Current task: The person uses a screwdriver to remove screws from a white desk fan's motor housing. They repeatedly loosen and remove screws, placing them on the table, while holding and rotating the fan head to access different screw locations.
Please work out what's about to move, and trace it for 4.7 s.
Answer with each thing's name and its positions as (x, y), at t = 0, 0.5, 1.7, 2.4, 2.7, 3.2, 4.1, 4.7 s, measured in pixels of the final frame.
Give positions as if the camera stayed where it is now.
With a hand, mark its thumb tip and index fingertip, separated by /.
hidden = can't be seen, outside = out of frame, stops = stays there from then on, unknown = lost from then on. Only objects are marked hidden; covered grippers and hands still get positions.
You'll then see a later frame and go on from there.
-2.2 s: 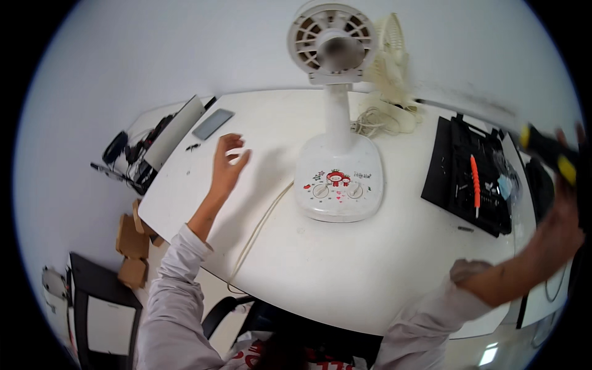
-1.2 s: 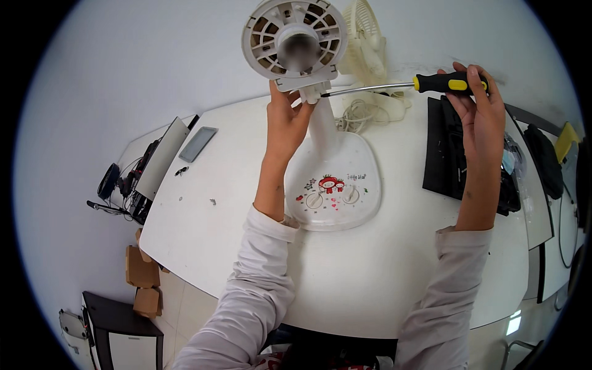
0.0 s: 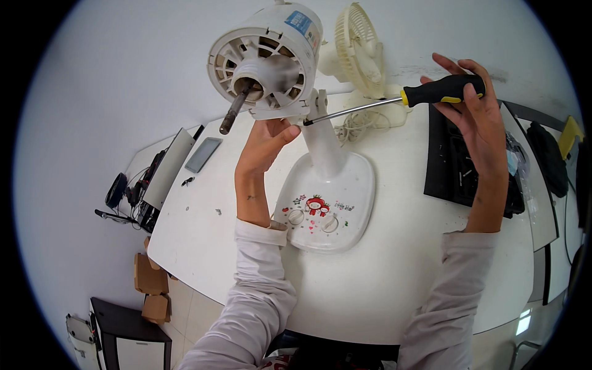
black and yellow screwdriver: (407, 96) (408, 99) (412, 111) (411, 122) (414, 116) (413, 107) (414, 106) (418, 100)
left hand: (300, 129)/(287, 90) (302, 128)/(289, 89) (315, 127)/(297, 92) stops
right hand: (468, 79)/(455, 63) (464, 79)/(452, 81) (478, 93)/(457, 103) (464, 141)/(459, 115) (462, 136)/(460, 109) (473, 114)/(465, 75) (475, 84)/(461, 88) (478, 84)/(466, 89)

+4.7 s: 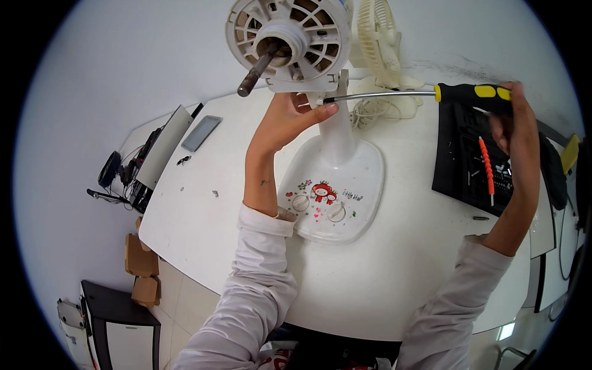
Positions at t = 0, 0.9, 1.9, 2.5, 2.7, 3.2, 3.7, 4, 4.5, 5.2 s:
black and yellow screwdriver: (439, 92) (437, 96) (441, 86) (444, 100) (438, 105) (438, 86) (442, 98) (443, 93) (443, 94) (444, 103)
right hand: (503, 86)/(488, 90) (494, 82)/(478, 94) (511, 83)/(492, 66) (505, 91)/(485, 99) (493, 113)/(484, 101) (502, 79)/(490, 64) (498, 85)/(488, 86) (502, 89)/(492, 72) (502, 103)/(491, 83) (506, 91)/(491, 96)

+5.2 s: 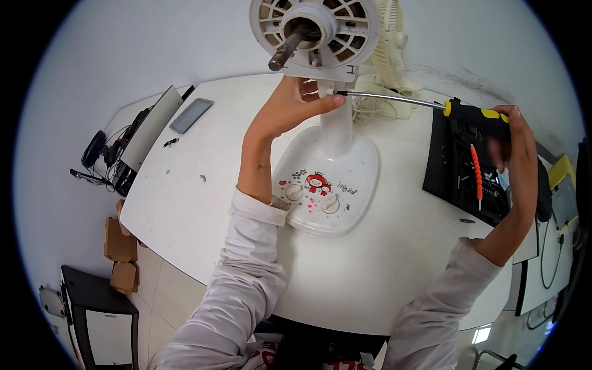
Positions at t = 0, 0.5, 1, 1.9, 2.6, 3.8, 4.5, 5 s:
black and yellow screwdriver: (449, 108) (453, 105) (476, 116) (485, 148) (490, 146) hidden (472, 142) (467, 147)
left hand: (347, 103)/(324, 56) (351, 103)/(325, 56) (312, 125)/(305, 107) (327, 94)/(329, 86) (332, 95)/(319, 100) (201, 190)/(198, 189) (197, 185)/(196, 178) (196, 185)/(196, 183)
right hand: (512, 106)/(494, 108) (507, 129)/(500, 106) (532, 120)/(524, 108) (552, 142)/(538, 121) (556, 141)/(541, 119) unknown

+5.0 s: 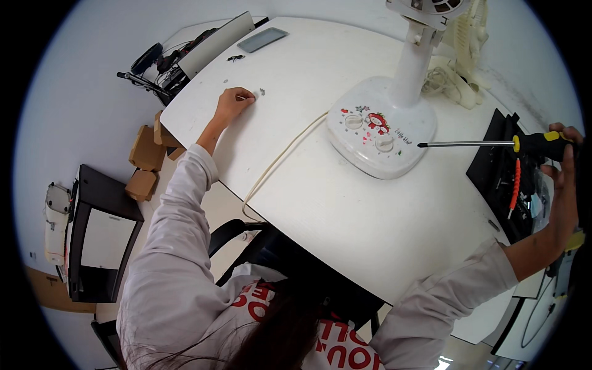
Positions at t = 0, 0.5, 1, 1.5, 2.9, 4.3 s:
black and yellow screwdriver: (517, 143) (515, 143) (513, 144) (508, 142) (501, 153) (510, 152)
left hand: (251, 100)/(252, 99) (256, 97)/(254, 89) (255, 95)/(254, 87) (250, 96)/(251, 87) (251, 89)/(249, 87) (252, 78)/(251, 70)
right hand: (565, 143)/(562, 123) (561, 140)/(559, 120) (561, 139)/(558, 120) (559, 136)/(555, 117) (553, 140)/(548, 120) (562, 138)/(561, 115)

